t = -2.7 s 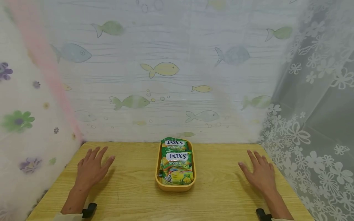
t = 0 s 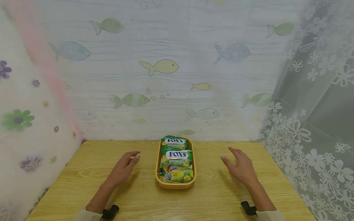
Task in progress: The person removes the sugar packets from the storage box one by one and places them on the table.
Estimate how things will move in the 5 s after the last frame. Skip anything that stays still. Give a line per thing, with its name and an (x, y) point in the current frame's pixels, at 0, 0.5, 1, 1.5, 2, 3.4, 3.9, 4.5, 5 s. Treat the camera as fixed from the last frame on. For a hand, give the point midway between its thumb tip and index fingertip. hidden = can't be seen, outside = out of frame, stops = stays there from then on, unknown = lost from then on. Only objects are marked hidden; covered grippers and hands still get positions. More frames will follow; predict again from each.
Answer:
left hand: (139, 154) (147, 154) (151, 153) (155, 150) (158, 151) (158, 155) stops
right hand: (224, 152) (221, 152) (213, 151) (205, 148) (199, 146) (184, 153) (182, 157) (180, 160) (179, 160)

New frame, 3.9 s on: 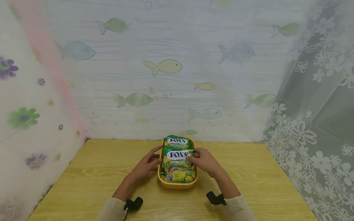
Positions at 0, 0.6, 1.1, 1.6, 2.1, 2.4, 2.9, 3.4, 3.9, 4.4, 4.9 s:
green Fox's candy packet: (178, 165) (178, 164) (178, 164) (177, 163) (176, 163) (176, 163) (177, 163) (176, 162) (179, 158) (185, 154) (192, 151)
right hand: (185, 155) (183, 158) (182, 158) (180, 158) (179, 157) (179, 157) (180, 156) (183, 153) (186, 151) (191, 148) (199, 144)

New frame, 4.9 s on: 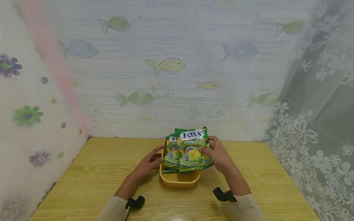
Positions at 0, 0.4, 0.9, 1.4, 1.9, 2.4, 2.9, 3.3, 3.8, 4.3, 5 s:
green Fox's candy packet: (194, 150) (200, 147) (206, 145) (210, 145) (213, 145) (215, 147) (216, 148) (216, 150) (216, 152) (215, 154) (214, 155)
right hand: (200, 143) (207, 140) (212, 140) (216, 140) (218, 140) (220, 142) (220, 144) (220, 145) (220, 148) stops

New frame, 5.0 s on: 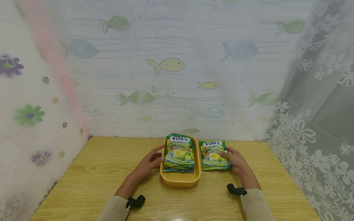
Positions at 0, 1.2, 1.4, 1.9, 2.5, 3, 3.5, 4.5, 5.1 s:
right hand: (220, 149) (227, 147) (226, 145) (220, 142) (213, 140) (207, 140) (201, 140) (189, 143) (186, 144)

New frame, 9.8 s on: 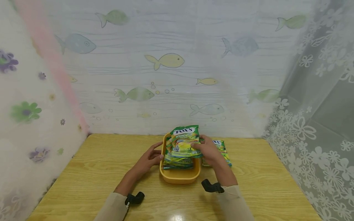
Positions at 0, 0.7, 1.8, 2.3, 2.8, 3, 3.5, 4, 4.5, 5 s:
green Fox's candy packet: (185, 142) (191, 143) (201, 143) (207, 143) (218, 141) (224, 141) (230, 142) (235, 143) (239, 145) (241, 146)
right hand: (195, 139) (200, 141) (207, 140) (214, 140) (228, 138) (231, 138) (238, 139) (243, 141) (248, 142) (250, 145)

